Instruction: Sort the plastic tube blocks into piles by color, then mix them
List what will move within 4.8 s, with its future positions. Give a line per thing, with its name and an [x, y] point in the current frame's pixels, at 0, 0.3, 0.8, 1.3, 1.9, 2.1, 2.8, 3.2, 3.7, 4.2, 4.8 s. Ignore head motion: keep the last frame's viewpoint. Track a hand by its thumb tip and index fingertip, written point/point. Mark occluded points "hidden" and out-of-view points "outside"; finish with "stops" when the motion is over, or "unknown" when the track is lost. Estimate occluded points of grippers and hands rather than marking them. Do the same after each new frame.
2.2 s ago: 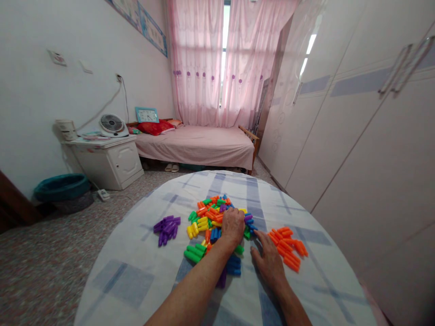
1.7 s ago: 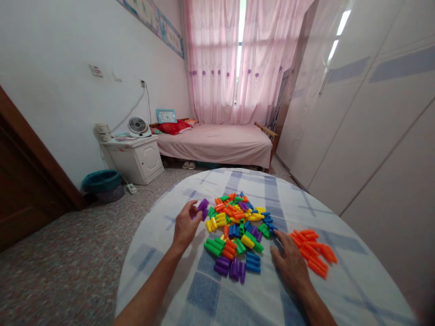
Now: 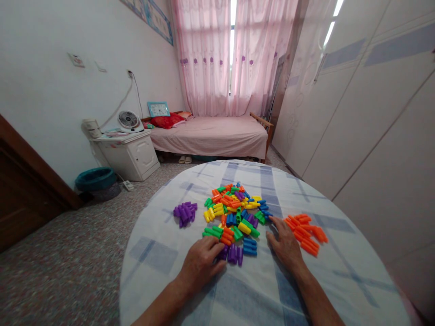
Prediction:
purple tube block: [223, 254] [224, 257] [165, 211] [173, 217] stops
purple tube block: [232, 254] [232, 254] [232, 254] [232, 254] [226, 258] [224, 259] [184, 195] [179, 205] [181, 205] hidden hidden
purple tube block: [239, 256] [239, 256] [239, 256] [239, 256] [237, 261] [232, 256] [219, 261] [219, 261] [221, 261] [183, 198] [180, 204]
left hand: [222, 258]/[225, 248] [221, 264]/[228, 254] [171, 211]/[166, 211] [200, 228]/[201, 219] [234, 270]/[241, 256] [231, 268]/[237, 249] [187, 199]/[184, 192] [184, 201]/[183, 199] [219, 268]/[224, 261] [186, 199]/[187, 196] [236, 217]/[238, 212]

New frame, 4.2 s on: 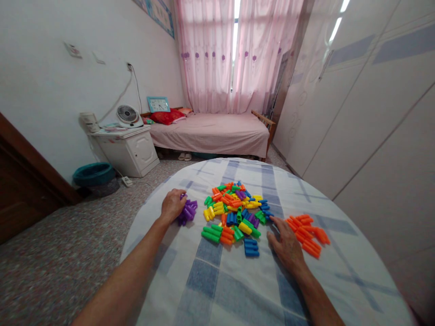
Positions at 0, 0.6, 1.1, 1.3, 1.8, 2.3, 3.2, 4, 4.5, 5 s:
purple tube block: [253, 220] [253, 220] [221, 216] [209, 214] [177, 209] [180, 216] [186, 228] stops
blue tube block: hidden hidden hidden hidden hidden hidden [266, 213] [266, 213] [264, 213] [282, 193]
left hand: [186, 196]/[187, 194] [237, 216]/[239, 212] [257, 216]/[256, 216] [258, 218]/[258, 216] [193, 218]/[197, 214] [200, 218]/[203, 216] [219, 209]/[219, 203] [213, 205]/[216, 201] stops
right hand: [271, 230]/[270, 217] [271, 230]/[270, 217] [271, 231]/[270, 217] [271, 231]/[270, 217] [271, 231]/[270, 217] [271, 231]/[269, 217] [271, 232]/[269, 218] [274, 231]/[272, 218] [269, 225]/[262, 211] [283, 199]/[282, 195]

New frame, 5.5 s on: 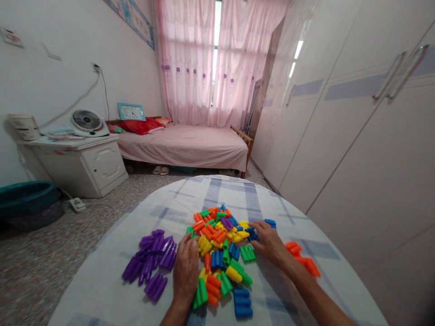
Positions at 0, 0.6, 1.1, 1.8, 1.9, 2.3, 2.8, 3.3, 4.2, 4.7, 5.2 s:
blue tube block: [252, 234] [264, 214] [265, 219] [265, 219] [265, 219] [265, 219] [265, 219] [265, 219] [265, 219] [265, 219] hidden
blue tube block: [233, 221] [233, 221] [233, 221] [256, 207] [259, 208] [255, 215] stops
blue tube block: hidden [239, 230] [239, 230] [239, 230] [239, 230] [239, 230] [239, 232] [247, 231] [234, 249] [274, 214] [273, 217]
yellow tube block: hidden hidden hidden hidden hidden [232, 232] [232, 232] [234, 230] [214, 248] [214, 252] [210, 257]
left hand: [193, 244]/[199, 240] [193, 243]/[199, 239] [193, 243]/[199, 239] [194, 243]/[199, 239] [194, 243]/[200, 239] [194, 243]/[200, 239] [194, 243]/[199, 238] [194, 243]/[200, 238] [207, 253]/[209, 242] [208, 260]/[216, 244] [203, 253]/[207, 245]
right hand: [255, 239]/[249, 225] [264, 216]/[262, 210] [237, 219]/[239, 220] [260, 209]/[261, 212] [263, 210]/[264, 214] [258, 214]/[256, 214] [244, 233]/[241, 231] [254, 225]/[252, 229] [244, 241]/[242, 245] [278, 212]/[278, 216] [266, 227]/[262, 221]

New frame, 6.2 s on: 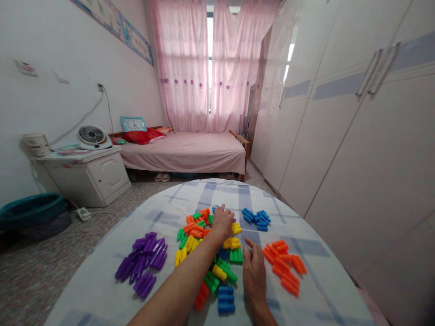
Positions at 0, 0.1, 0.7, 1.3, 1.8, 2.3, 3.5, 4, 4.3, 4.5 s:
purple tube block: [233, 220] [225, 220] [163, 223] [152, 236] stops
orange tube block: [202, 295] [202, 295] [202, 295] [202, 295] [202, 295] [202, 295] [202, 295] [198, 301] [191, 318] [191, 318]
left hand: [233, 220]/[235, 222] [235, 221]/[236, 223] [165, 226]/[170, 220] [143, 235]/[148, 234] [184, 255]/[186, 242] [194, 255]/[197, 243] [187, 250]/[196, 245] stops
right hand: [247, 248]/[245, 240] [245, 248]/[245, 240] [243, 250]/[245, 239] [243, 251]/[244, 240] [243, 252]/[243, 240] [242, 252]/[241, 241] [223, 266]/[222, 255] [201, 306]/[194, 296] [229, 275]/[224, 274] [217, 293]/[213, 290]

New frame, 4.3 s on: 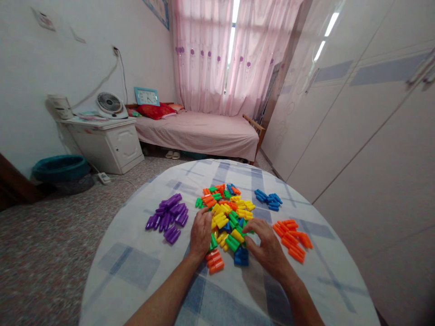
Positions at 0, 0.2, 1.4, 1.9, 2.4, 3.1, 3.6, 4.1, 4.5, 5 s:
orange tube block: [215, 262] [215, 262] [304, 236] [301, 235] [301, 235] [301, 235] hidden hidden hidden hidden
orange tube block: hidden hidden [233, 205] [234, 203] [258, 208] hidden hidden hidden hidden hidden
orange tube block: [236, 191] [236, 191] [236, 191] [236, 191] [236, 191] [236, 191] [235, 191] [224, 208] [244, 212] [303, 233]
blue tube block: [230, 188] [230, 188] [230, 188] [230, 188] [230, 188] [230, 188] [230, 187] [215, 212] [211, 216] [213, 211]
left hand: [209, 214]/[215, 211] [209, 214]/[215, 213] [209, 214]/[215, 213] [209, 213]/[214, 211] [209, 213]/[215, 212] [209, 213]/[215, 212] [209, 213]/[215, 212] [207, 211]/[205, 202] [205, 209]/[208, 212] [208, 210]/[209, 209]
right hand: [247, 237]/[244, 236] [238, 247]/[235, 245] [299, 231]/[299, 228] [234, 206]/[233, 200] [256, 212]/[255, 207] [255, 215]/[252, 209] [234, 190]/[236, 187] [227, 214]/[221, 201] [246, 217]/[243, 205] [309, 227]/[306, 228]

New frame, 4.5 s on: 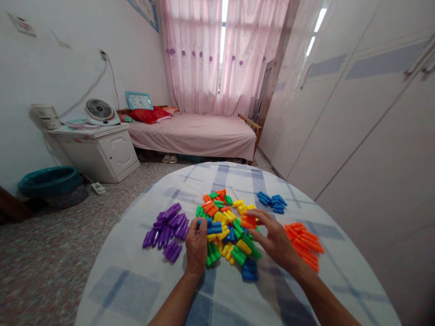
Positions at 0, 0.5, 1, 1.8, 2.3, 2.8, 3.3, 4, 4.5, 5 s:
orange tube block: [249, 221] [311, 236] hidden hidden hidden hidden hidden hidden hidden hidden
orange tube block: [222, 193] [222, 193] [222, 193] [219, 192] [233, 203] [303, 220] [297, 227] [293, 225] stops
orange tube block: hidden hidden hidden hidden [245, 212] [254, 233] [254, 233] [257, 231] [316, 235] [305, 232]
right hand: [251, 227]/[247, 213] [316, 230]/[313, 230] [274, 231]/[270, 222] [221, 197]/[216, 188] [238, 198]/[235, 201] [310, 220]/[307, 218] [312, 232]/[306, 229] [260, 235]/[258, 228] [316, 238]/[316, 232] [295, 228]/[294, 219]

